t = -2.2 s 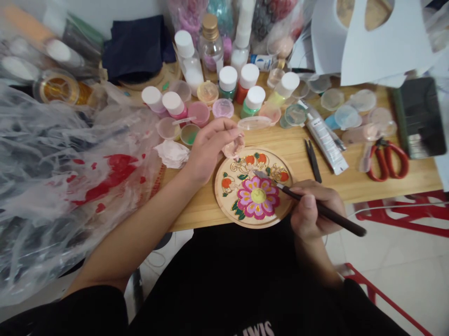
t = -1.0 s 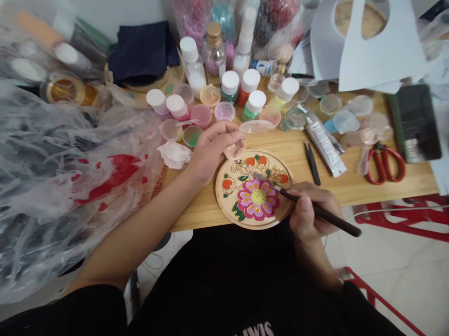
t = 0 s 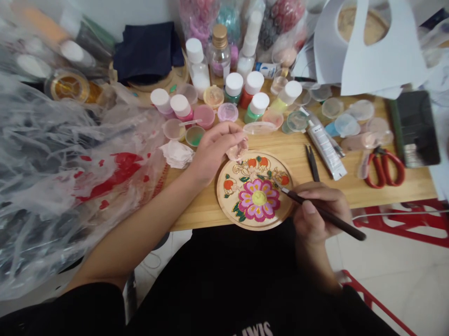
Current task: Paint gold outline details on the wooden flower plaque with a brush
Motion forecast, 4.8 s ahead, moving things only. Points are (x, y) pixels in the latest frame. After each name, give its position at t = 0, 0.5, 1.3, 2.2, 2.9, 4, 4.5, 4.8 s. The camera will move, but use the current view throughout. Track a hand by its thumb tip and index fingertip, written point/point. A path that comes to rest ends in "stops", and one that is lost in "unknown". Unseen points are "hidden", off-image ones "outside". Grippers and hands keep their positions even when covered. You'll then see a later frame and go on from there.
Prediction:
dark-handled palette knife: (311, 206) (308, 206) (307, 206) (307, 206) (306, 205) (301, 205) stops
right hand: (303, 201)/(302, 197) (297, 201)/(296, 199) (299, 200)/(298, 198) (299, 199)/(300, 199) (296, 198)/(297, 196) (290, 201)/(294, 200) stops

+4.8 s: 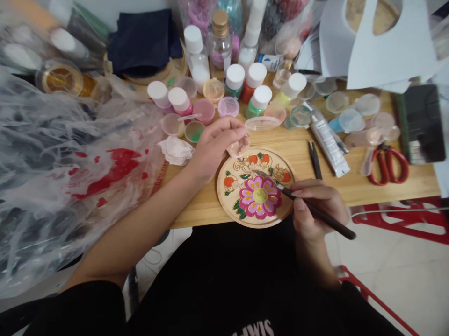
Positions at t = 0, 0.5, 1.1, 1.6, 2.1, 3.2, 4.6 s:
dark-handled palette knife: (304, 203) (307, 205) (321, 191) (317, 186) stops
right hand: (291, 198)/(296, 198) (296, 200)/(298, 198) (328, 177)/(314, 187) (321, 172)/(308, 183) (322, 171)/(311, 183) (321, 171)/(309, 183) (318, 172)/(304, 182)

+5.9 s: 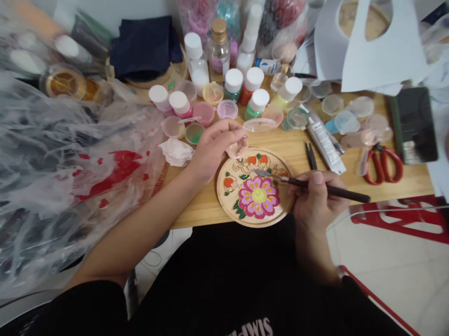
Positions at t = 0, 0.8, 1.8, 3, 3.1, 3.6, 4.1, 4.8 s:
dark-handled palette knife: (311, 186) (315, 187) (314, 186) (328, 186) (328, 183) (320, 181) (305, 174) (307, 174)
right hand: (314, 173)/(302, 182) (321, 172)/(308, 183) (315, 172)/(305, 183) (342, 172)/(324, 183) (343, 173)/(323, 182) (312, 177)/(316, 171) (288, 175)/(294, 164) (288, 176)/(292, 166)

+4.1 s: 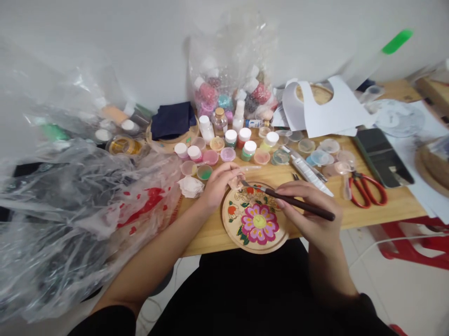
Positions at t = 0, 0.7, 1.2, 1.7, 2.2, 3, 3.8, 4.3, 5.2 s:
dark-handled palette knife: (287, 200) (287, 200) (279, 193) (276, 188) (294, 189) (292, 206) (287, 215) stops
right hand: (276, 201)/(276, 193) (276, 202)/(274, 195) (267, 195)/(266, 188) (266, 188)/(266, 184) (288, 186)/(290, 185) (281, 204)/(285, 201) (273, 213)/(271, 210) stops

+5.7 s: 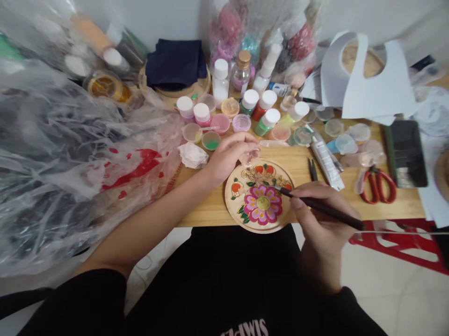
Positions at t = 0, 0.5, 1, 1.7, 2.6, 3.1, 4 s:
dark-handled palette knife: (309, 203) (304, 172) (300, 166) (315, 195) (303, 191) (303, 193) (306, 196)
right hand: (293, 197)/(296, 196) (289, 169)/(291, 166) (293, 161)/(294, 161) (305, 187)/(309, 188) (292, 186)/(296, 185) (292, 190)/(295, 187) (294, 190)/(298, 190)

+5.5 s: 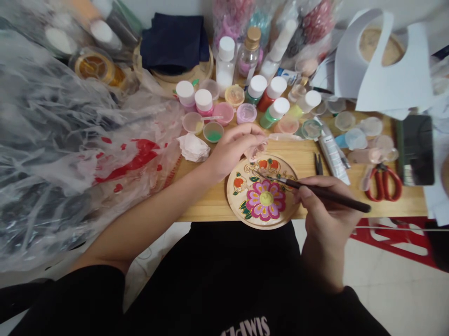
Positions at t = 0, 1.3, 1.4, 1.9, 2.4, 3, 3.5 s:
dark-handled palette knife: (313, 190) (313, 193) (313, 193) (318, 193) (319, 195) (323, 195) (313, 189)
right hand: (297, 186)/(301, 183) (297, 189)/(300, 186) (297, 189)/(301, 187) (301, 188)/(306, 186) (302, 190)/(306, 188) (305, 190)/(310, 188) (296, 185)/(299, 182)

